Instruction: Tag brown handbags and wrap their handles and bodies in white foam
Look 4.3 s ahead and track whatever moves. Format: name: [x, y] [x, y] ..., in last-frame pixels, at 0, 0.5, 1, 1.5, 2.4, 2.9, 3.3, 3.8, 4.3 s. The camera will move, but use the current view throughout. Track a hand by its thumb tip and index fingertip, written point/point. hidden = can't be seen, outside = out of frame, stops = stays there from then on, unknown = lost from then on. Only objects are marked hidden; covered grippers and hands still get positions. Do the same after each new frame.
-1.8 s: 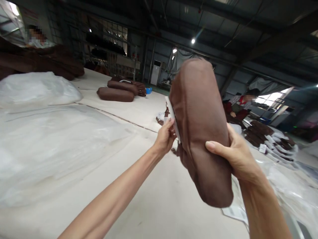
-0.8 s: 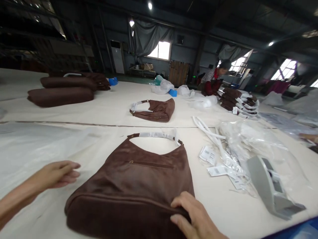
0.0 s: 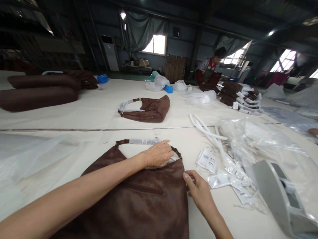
brown leather handbag: [139, 202] [146, 198] [132, 203] [113, 204] [79, 228] [76, 216] [72, 216] [67, 217] [70, 215]
white barcode hang tag: hidden hidden hidden hidden [188, 183] [177, 209] [180, 205] [178, 216] [170, 225]
left hand: [171, 162]/[169, 157] [187, 158]/[178, 162] [180, 175]/[176, 172] [178, 173]/[177, 174] [164, 170]/[169, 161] [159, 168]/[166, 158] [160, 169]/[168, 160] [159, 169]/[166, 160] [162, 169]/[166, 165]
right hand: [184, 174]/[183, 178] [168, 199]/[172, 181] [233, 201]/[226, 196] [198, 170]/[199, 171] [177, 166]/[181, 173] [172, 164]/[172, 167] [170, 166]/[171, 172] [171, 170]/[176, 176] [167, 174]/[172, 178]

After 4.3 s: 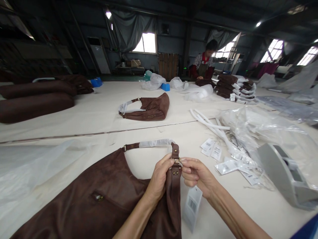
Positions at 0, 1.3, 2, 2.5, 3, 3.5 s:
brown leather handbag: [107, 202] [130, 197] [123, 204] stops
white barcode hang tag: [192, 207] [204, 191] [200, 193] [201, 175] [213, 165] [207, 171]
left hand: [175, 160]/[178, 156] [171, 153]/[170, 155] [168, 154]/[167, 156] [187, 155]/[187, 148] [200, 165]/[216, 138] [198, 164]/[202, 164]
right hand: [182, 163]/[186, 167] [186, 159]/[180, 162] [188, 169]/[182, 161] [202, 177]/[203, 181] [210, 170]/[205, 161] [212, 164]/[212, 168]

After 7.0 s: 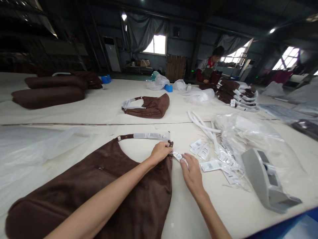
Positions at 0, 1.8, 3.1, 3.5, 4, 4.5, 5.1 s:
brown leather handbag: [102, 189] [138, 156] [172, 141] [159, 148] [122, 163] [95, 175] [104, 181]
white barcode hang tag: [180, 158] [179, 188] stops
white foam sheet: hidden hidden hidden [255, 166] [237, 156] [190, 170] [188, 162]
left hand: [173, 149]/[170, 153] [169, 155]/[170, 154] [178, 152]/[176, 156] [178, 152]/[176, 155] [176, 154]/[176, 157] [175, 156]/[176, 159] [178, 156]/[178, 156]
right hand: [180, 161]/[178, 160] [152, 153]/[152, 154] [243, 137]/[239, 138] [266, 145]/[263, 148] [253, 143]/[252, 146] [192, 156]/[191, 152] [189, 157]/[188, 155]

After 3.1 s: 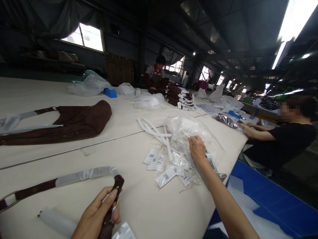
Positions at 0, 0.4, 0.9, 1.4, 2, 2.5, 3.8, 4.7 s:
brown leather handbag: [45, 229] outside outside hidden hidden hidden hidden hidden
white foam sheet: hidden [201, 163] [187, 162] [139, 209] [138, 195] [130, 203] [127, 198] [98, 214]
left hand: [120, 189]/[118, 195] [118, 190]/[119, 193] [112, 198]/[117, 199] [111, 203]/[116, 204] [116, 201]/[120, 197] [121, 205]/[112, 185] [126, 192]/[121, 192] [100, 196]/[98, 205]
right hand: [189, 138]/[187, 139] [204, 142]/[203, 144] [196, 146]/[195, 148] [140, 186]/[140, 178] [138, 188]/[138, 183] [122, 196]/[122, 185] [140, 189]/[131, 192] [120, 193]/[117, 209]

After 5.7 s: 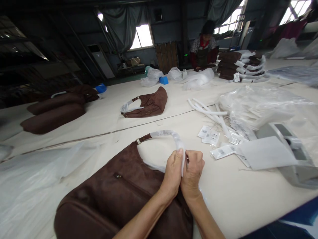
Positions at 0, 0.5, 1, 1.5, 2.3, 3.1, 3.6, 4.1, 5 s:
brown leather handbag: [122, 193] [119, 195] [118, 194] [117, 195] [144, 158] [150, 162] [158, 172] [123, 193] [120, 189]
white foam sheet: [182, 159] [177, 161] [180, 161] [183, 164] [196, 161] [194, 161] [195, 160] [189, 162] [185, 164]
piece of clear tape: hidden hidden hidden hidden hidden [312, 156] outside [243, 187] [190, 164]
left hand: [184, 150]/[185, 160] [181, 151]/[184, 160] [184, 157]/[188, 164] [188, 161]/[192, 165] [194, 161]/[191, 164] [195, 159]/[193, 163] [194, 160]/[192, 163] [192, 160]/[192, 168] [187, 164]/[192, 170]
right hand: [183, 154]/[182, 155] [181, 150]/[179, 153] [187, 145]/[180, 150] [184, 154]/[184, 151] [191, 150]/[189, 150] [308, 153]/outside outside [247, 188]/[252, 197] [191, 163]/[196, 169]

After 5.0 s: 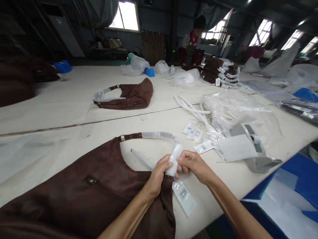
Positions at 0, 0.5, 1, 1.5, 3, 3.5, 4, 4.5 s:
brown leather handbag: [92, 196] [100, 183] [98, 183] [84, 204] [125, 174] [120, 214] outside [95, 231]
white foam sheet: [174, 161] [171, 159] [172, 159] [172, 160] [177, 144] [183, 152] stops
white foam sheet: [238, 147] [238, 147] [238, 147] [238, 147] [238, 147] [235, 152] [182, 173] [120, 150]
left hand: [174, 161]/[178, 166] [172, 156]/[176, 162] [171, 154]/[176, 158] [169, 155]/[178, 155] unknown
right hand: [178, 159]/[182, 165] [176, 160]/[177, 163] [171, 155]/[173, 160] [169, 158]/[169, 161] [178, 159]/[180, 156] [242, 146]/[235, 139] [186, 161]/[186, 159] [127, 146]/[132, 143]

